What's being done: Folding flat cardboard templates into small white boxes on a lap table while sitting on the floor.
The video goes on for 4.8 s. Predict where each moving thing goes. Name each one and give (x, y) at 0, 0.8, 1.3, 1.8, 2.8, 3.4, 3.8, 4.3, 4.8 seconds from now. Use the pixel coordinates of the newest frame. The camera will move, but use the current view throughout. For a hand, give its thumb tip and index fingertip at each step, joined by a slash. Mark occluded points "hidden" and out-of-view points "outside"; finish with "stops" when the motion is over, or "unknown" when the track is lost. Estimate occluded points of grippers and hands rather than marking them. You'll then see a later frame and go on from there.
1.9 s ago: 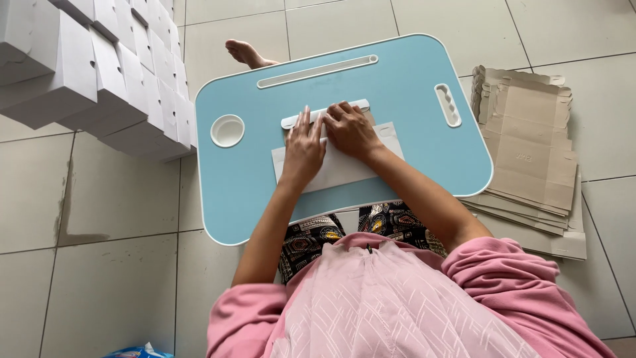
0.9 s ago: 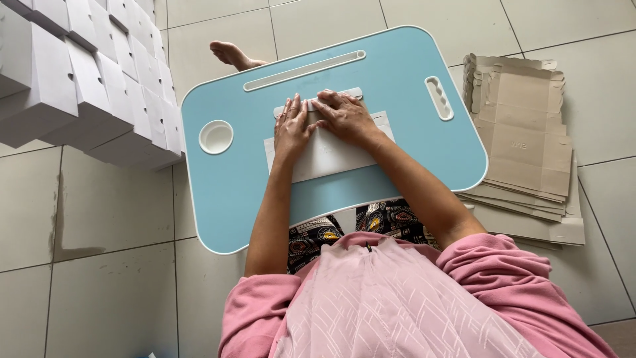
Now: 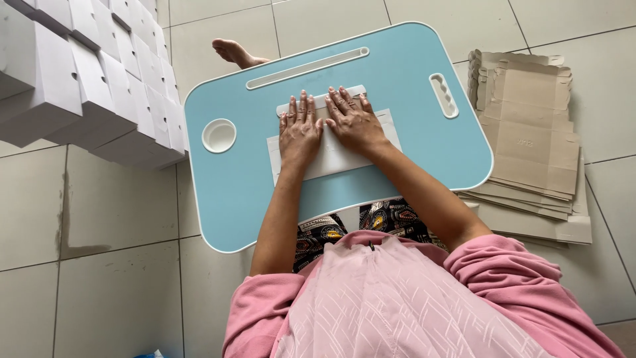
left hand: (323, 122)/(313, 100) (303, 130)/(282, 108) (302, 130)/(281, 108) (273, 131)/(251, 110) (313, 164)/(296, 137) (320, 168)/(299, 137) (321, 168)/(302, 137) (319, 172)/(298, 133) (302, 171)/(297, 162)
right hand: (329, 119)/(328, 97) (357, 109)/(366, 89) (356, 110)/(355, 92) (354, 113)/(355, 95) (311, 163)/(308, 137) (348, 147)/(348, 120) (348, 145)/(349, 124) (348, 145)/(348, 118) (364, 154)/(360, 147)

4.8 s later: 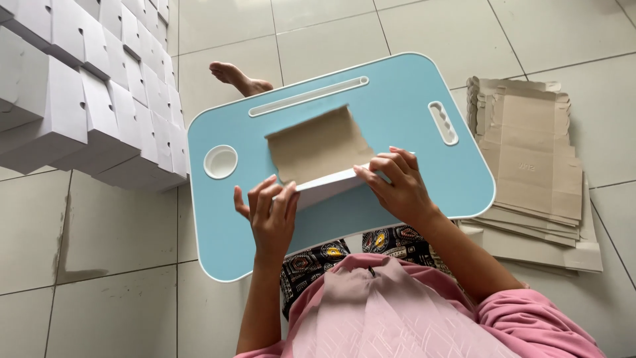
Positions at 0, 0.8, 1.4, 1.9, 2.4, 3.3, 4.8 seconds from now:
white and brown cardboard box template: (320, 162) (335, 165) (330, 169) (330, 171) (327, 173) (322, 158) (306, 154)
left hand: (300, 192)/(294, 183) (329, 228)/(321, 229) (307, 246)/(284, 212) (299, 248)/(280, 230) (300, 248)/(295, 246) (351, 242)/(345, 213) (353, 244)/(359, 208)
right hand: (361, 175)/(356, 168) (337, 238)/(331, 211) (401, 200)/(404, 175) (402, 207)/(408, 173) (407, 207)/(405, 200) (363, 236)/(354, 216) (333, 134)/(331, 111)

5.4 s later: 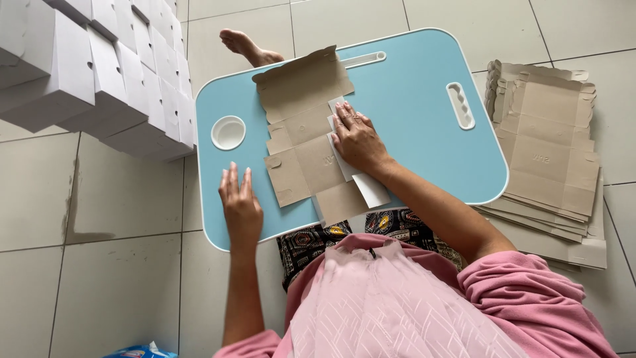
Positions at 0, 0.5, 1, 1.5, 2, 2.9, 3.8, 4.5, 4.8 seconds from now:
white and brown cardboard box template: (314, 139) (317, 138) (326, 134) (336, 142) (343, 146) (340, 153) stops
left hand: (251, 187)/(252, 166) (297, 155)/(286, 130) (336, 147)/(330, 120) (352, 162)/(347, 133) (360, 164)/(354, 135) (285, 99)/(287, 87) (311, 96)/(293, 77) (282, 130)/(272, 109) (341, 184)/(324, 155)
right hand: (332, 134)/(334, 114) (331, 134)/(332, 113) (338, 116)/(335, 106) (361, 70)/(353, 57) (356, 77)/(352, 65) (336, 97)/(340, 80) (333, 91)/(338, 67) (389, 108)/(369, 94) (361, 173)/(362, 137)

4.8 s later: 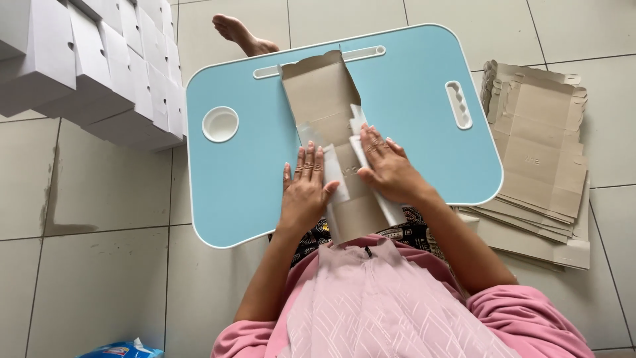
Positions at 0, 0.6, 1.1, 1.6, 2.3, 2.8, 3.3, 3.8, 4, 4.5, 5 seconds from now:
white and brown cardboard box template: (336, 147) (334, 140) (335, 130) (338, 130) (338, 130) (329, 130) (327, 122) (325, 124) (325, 124) (334, 125) (350, 117)
left hand: (338, 183)/(320, 151) (299, 186)/(295, 162) (345, 223)/(342, 216) (321, 198)/(320, 186) (301, 188)/(301, 170) (366, 232)/(356, 185) (351, 193)/(351, 178) (347, 189)/(348, 175) (349, 190)/(351, 175) (362, 195)/(364, 182) (322, 174)/(329, 153)
right hand: (358, 171)/(359, 133) (391, 203)/(387, 152) (378, 216)/(375, 204) (379, 190)/(374, 181) (376, 172)/(383, 184) (383, 179)/(375, 173) (369, 177)/(369, 158) (363, 181)/(363, 161) (362, 181)/(363, 160) (366, 176)/(358, 166) (405, 155)/(406, 144)

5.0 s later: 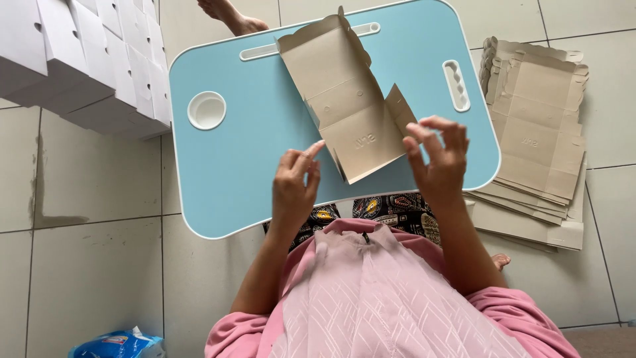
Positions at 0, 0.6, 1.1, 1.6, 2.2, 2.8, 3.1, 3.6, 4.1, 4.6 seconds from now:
white and brown cardboard box template: (344, 103) (350, 104) (344, 104) (342, 106) (322, 105) (326, 105) (321, 93) (314, 90) (318, 91) (324, 98)
left hand: (316, 163)/(322, 141) (341, 171)/(334, 156) (346, 171)/(333, 152) (347, 172)/(331, 152) (292, 146)/(286, 129) (354, 75)/(352, 74) (350, 91)/(353, 87) (347, 109)/(354, 95) (356, 114)/(360, 101) (295, 124)/(299, 115)
right hand: (400, 142)/(401, 131) (365, 171)/(363, 162) (364, 173)/(359, 161) (357, 176)/(350, 165) (380, 153)/(372, 145) (370, 108)/(372, 122) (376, 99)/(369, 102) (374, 103)/(367, 106) (366, 101)/(368, 104) (370, 100)/(371, 98)

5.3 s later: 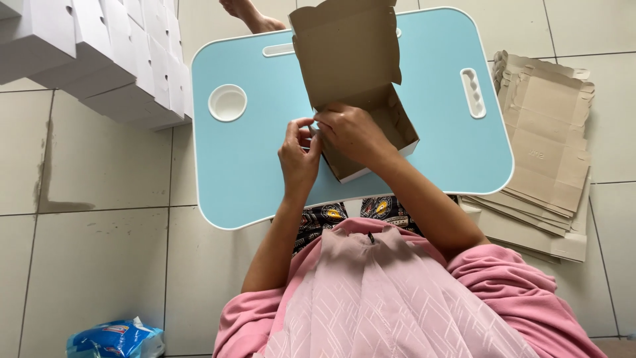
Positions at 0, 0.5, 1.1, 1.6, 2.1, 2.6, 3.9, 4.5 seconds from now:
white and brown cardboard box template: (353, 97) (384, 122) (384, 128) (384, 130) (384, 133) (382, 131) (361, 110) (338, 114)
left hand: (317, 137)/(312, 123) (327, 142)/(320, 130) (329, 144)/(323, 135) (330, 145)/(323, 136) (330, 141)/(320, 136) (329, 138)/(321, 134) (313, 115)/(319, 109) (284, 103)/(288, 99)
right hand: (320, 125)/(318, 123) (345, 134)/(349, 134) (345, 135)/(364, 150) (355, 134)/(344, 137) (354, 140)/(333, 134) (344, 139)/(349, 140) (409, 141)/(401, 132) (383, 104)/(391, 69)

